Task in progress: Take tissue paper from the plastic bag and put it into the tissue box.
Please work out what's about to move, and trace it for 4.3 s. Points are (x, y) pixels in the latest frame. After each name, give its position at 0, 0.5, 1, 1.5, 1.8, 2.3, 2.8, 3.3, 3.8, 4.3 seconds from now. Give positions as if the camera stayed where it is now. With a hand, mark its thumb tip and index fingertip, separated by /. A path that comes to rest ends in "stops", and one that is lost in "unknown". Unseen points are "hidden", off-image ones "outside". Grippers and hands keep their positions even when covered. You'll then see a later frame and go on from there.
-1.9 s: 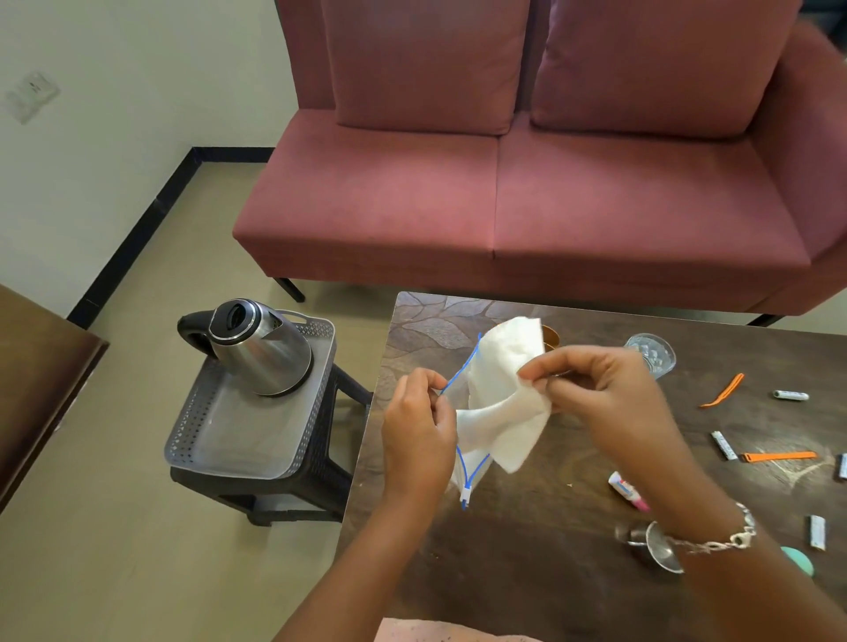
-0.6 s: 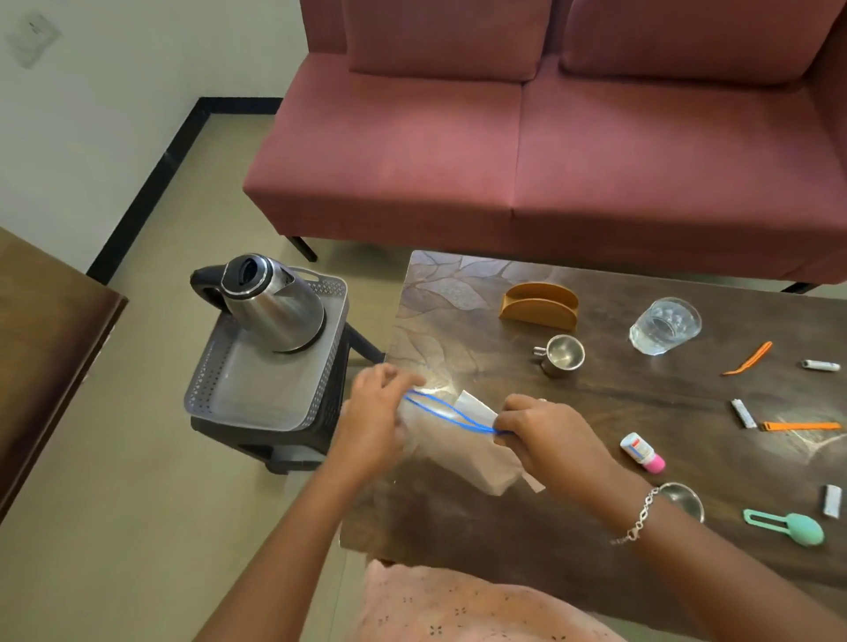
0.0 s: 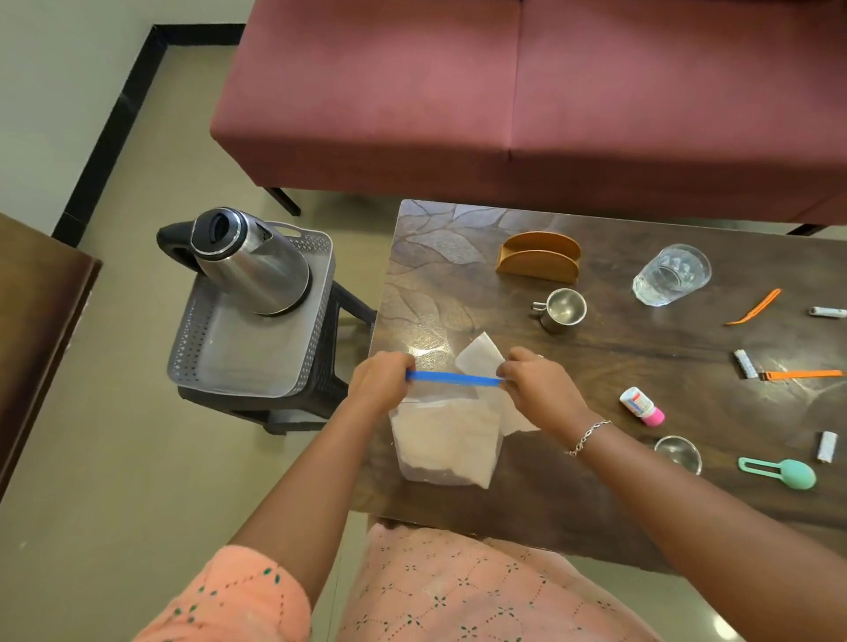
white tissue paper: (487, 363) (500, 343) (494, 350) (491, 338) (501, 331) (509, 311) (581, 354) (554, 366) (571, 253) (536, 237)
clear zip bag of tissues: (447, 432) (442, 414) (445, 422) stops
left hand: (397, 374)/(407, 378) (446, 361)/(444, 298) (456, 329)/(465, 319) (424, 321)/(416, 308) (443, 323)/(447, 294) (455, 302)/(457, 301) (524, 321)/(530, 311) (495, 360)/(515, 358) (487, 328)/(509, 322) (501, 323)/(509, 320)
right hand: (501, 378)/(499, 374) (528, 353)/(515, 358) (549, 333)/(533, 311) (571, 323)/(587, 314) (582, 334)/(584, 313) (597, 318)/(599, 307) (547, 326)/(490, 368) (549, 324)/(541, 322) (593, 236)/(591, 233) (559, 226)/(559, 224)

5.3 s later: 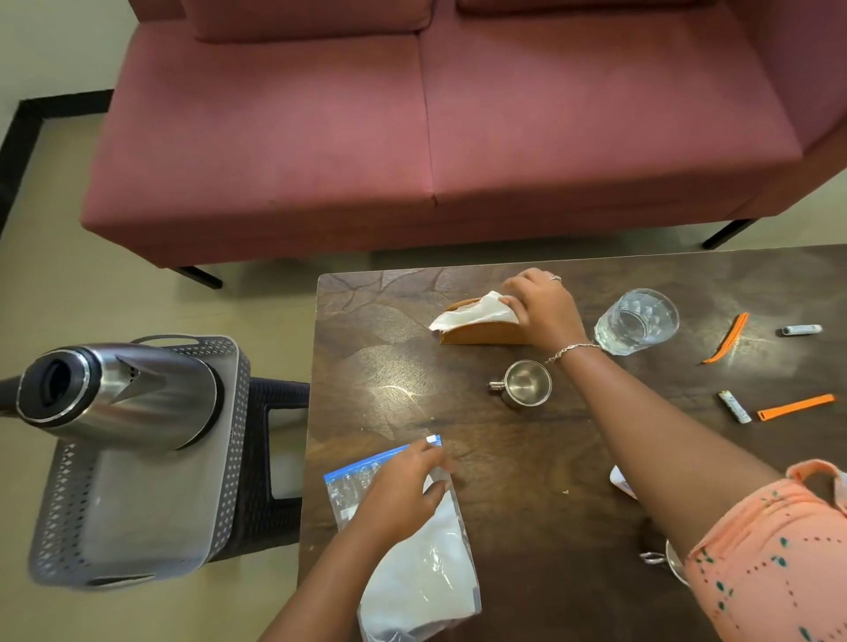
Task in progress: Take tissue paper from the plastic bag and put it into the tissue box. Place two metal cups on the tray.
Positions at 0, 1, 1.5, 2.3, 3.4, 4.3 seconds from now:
small steel cup: (527, 384) (527, 384) (527, 384) (530, 384) (219, 464) (81, 480)
small steel cup: (675, 561) (675, 561) (675, 561) (722, 535) (340, 464) (132, 479)
left hand: (447, 471)/(452, 459) (485, 476)/(484, 475) (474, 449)/(467, 442) (496, 384)/(505, 401) (212, 503)/(225, 513) (75, 514)/(82, 516)
right hand: (509, 298)/(511, 292) (718, 597)/(719, 599) (653, 548)/(644, 547) (686, 554)/(689, 554) (321, 515)/(324, 514) (132, 520)/(131, 517)

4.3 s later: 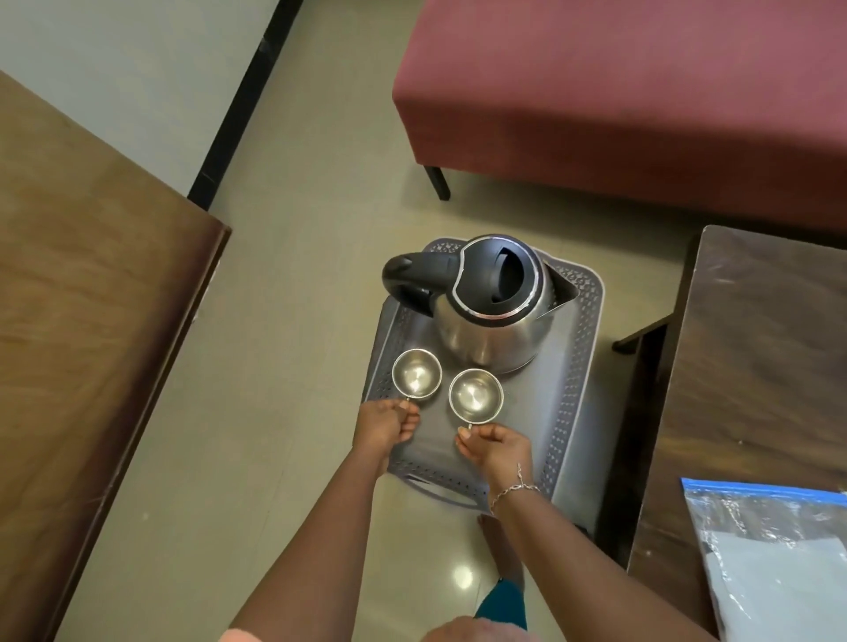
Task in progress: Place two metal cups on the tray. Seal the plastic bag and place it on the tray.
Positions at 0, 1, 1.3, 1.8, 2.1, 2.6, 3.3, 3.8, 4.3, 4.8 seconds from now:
clear zip bag of tissues: (774, 569) (774, 569) (774, 569) (774, 569) (774, 569) (774, 569) outside outside outside outside
small steel cup: (417, 375) (408, 397) (407, 416) stops
small steel cup: (475, 396) (468, 402) (460, 416) stops
left hand: (402, 405)/(418, 413) (398, 430)/(402, 435) (390, 451)/(394, 445) (409, 448)/(404, 432) (570, 492)/(565, 479) (748, 547)/(740, 539) outside unknown
right hand: (457, 435)/(467, 435) (443, 432)/(456, 434) (443, 447)/(453, 447) (497, 473)/(505, 474) (714, 520)/(716, 518) outside outside unknown

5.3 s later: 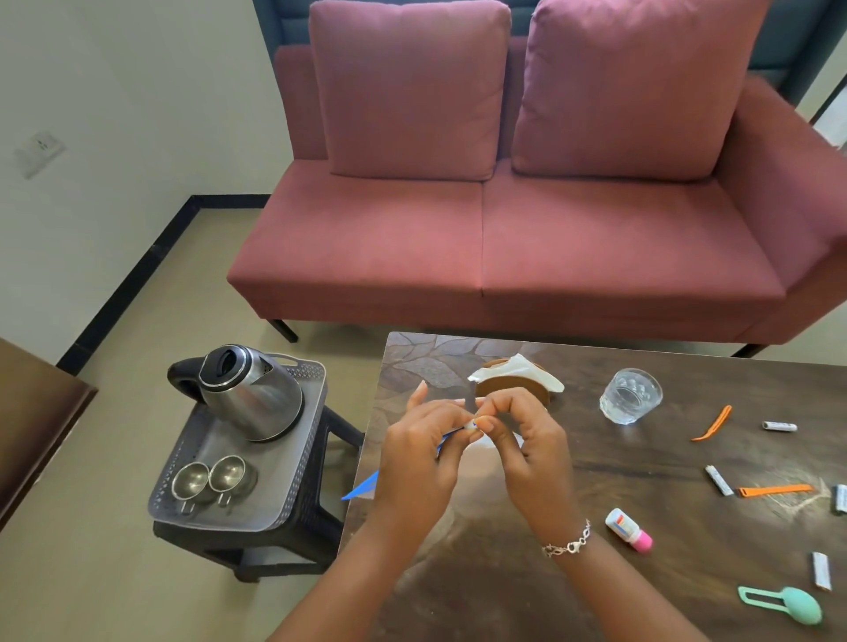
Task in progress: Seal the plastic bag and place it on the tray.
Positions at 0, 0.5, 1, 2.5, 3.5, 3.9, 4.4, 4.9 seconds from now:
clear zip bag of tissues: (474, 463) (519, 429) (585, 382) (496, 415) (486, 432) (472, 424) (408, 429) (273, 428)
left hand: (469, 423)/(470, 431) (434, 428)/(433, 432) (391, 413)/(390, 415) (445, 376)/(398, 341) (443, 401)/(440, 360) (438, 391)/(437, 387) (361, 417)/(361, 413) (221, 438)/(228, 434)
right hand: (481, 414)/(479, 421) (601, 354)/(589, 360) (703, 297)/(686, 302) (551, 354)/(590, 356) (515, 411)/(514, 354) (511, 395)/(516, 391) (443, 427)/(446, 413) (318, 447)/(307, 432)

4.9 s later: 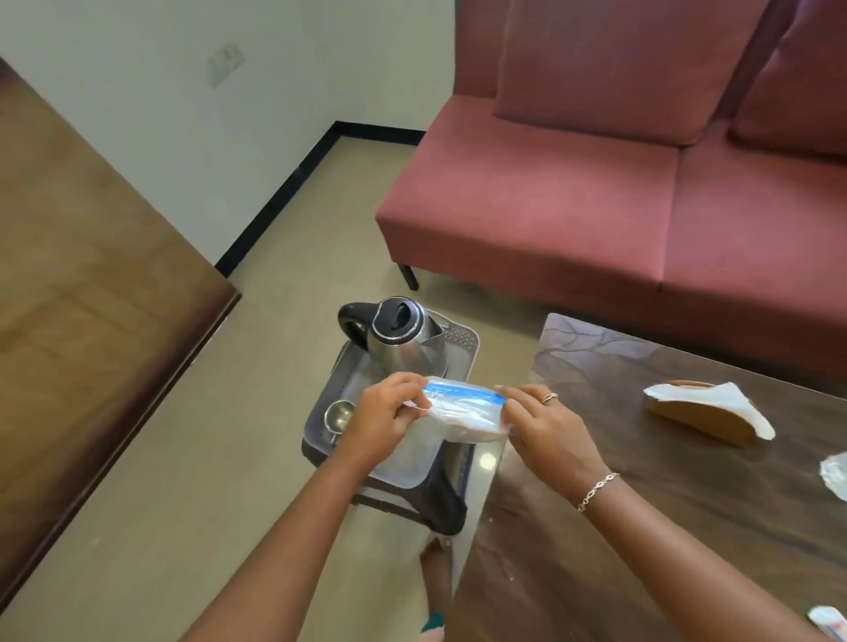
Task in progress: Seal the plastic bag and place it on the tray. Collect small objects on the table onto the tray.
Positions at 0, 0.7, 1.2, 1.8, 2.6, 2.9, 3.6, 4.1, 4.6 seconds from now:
clear zip bag of tissues: (463, 409) (376, 386) (365, 379) (356, 379) (346, 380) (364, 385) stops
left hand: (417, 408)/(424, 405) (338, 381)/(352, 376) (372, 456)/(372, 448) (367, 461)/(365, 466) (343, 438)/(347, 425) (360, 452)/(367, 438) (592, 582)/(571, 553) outside outside/(687, 630)
right hand: (512, 445)/(510, 428) (385, 400)/(379, 365) (392, 390)/(378, 362) (384, 399)/(374, 371) (358, 410)/(357, 368) (406, 430)/(403, 388) (726, 586)/(720, 539) outside outside

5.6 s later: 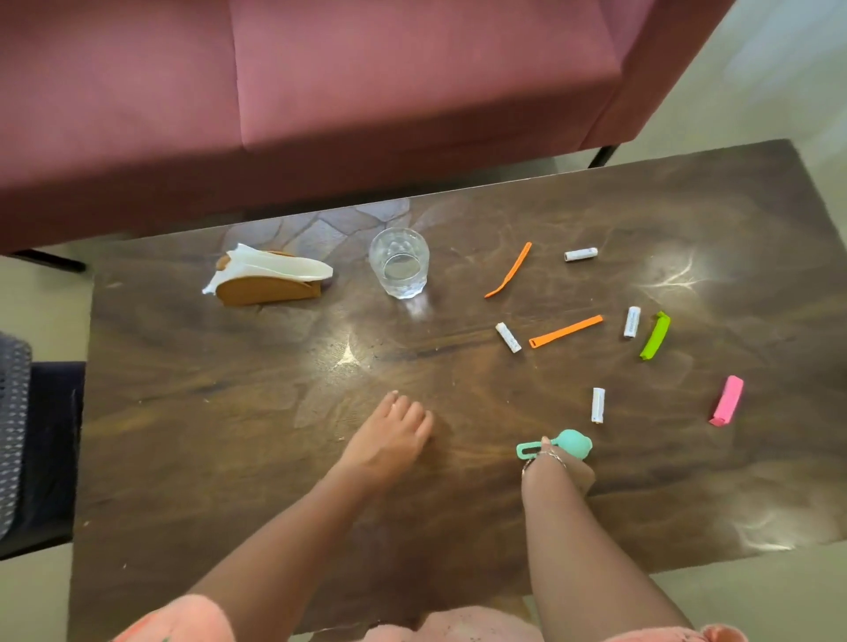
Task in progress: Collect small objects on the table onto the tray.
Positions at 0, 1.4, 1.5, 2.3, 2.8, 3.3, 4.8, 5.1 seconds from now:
mint green scoop: (561, 446) (4, 462) outside outside outside hidden hidden hidden
curved orange clip: (511, 270) hidden hidden hidden hidden hidden (514, 266) (473, 308)
straight orange clip: (566, 331) hidden hidden hidden hidden hidden (556, 343) (524, 346)
left hand: (402, 449)/(410, 436) outside outside outside outside (241, 479)/(236, 478) (492, 277)/(485, 278) (430, 330)/(430, 332)
right hand: (537, 433)/(545, 453) (45, 452)/(32, 447) outside outside (20, 458)/(10, 459) (367, 456)/(347, 427) (577, 334)/(570, 345) (543, 336)/(533, 348)

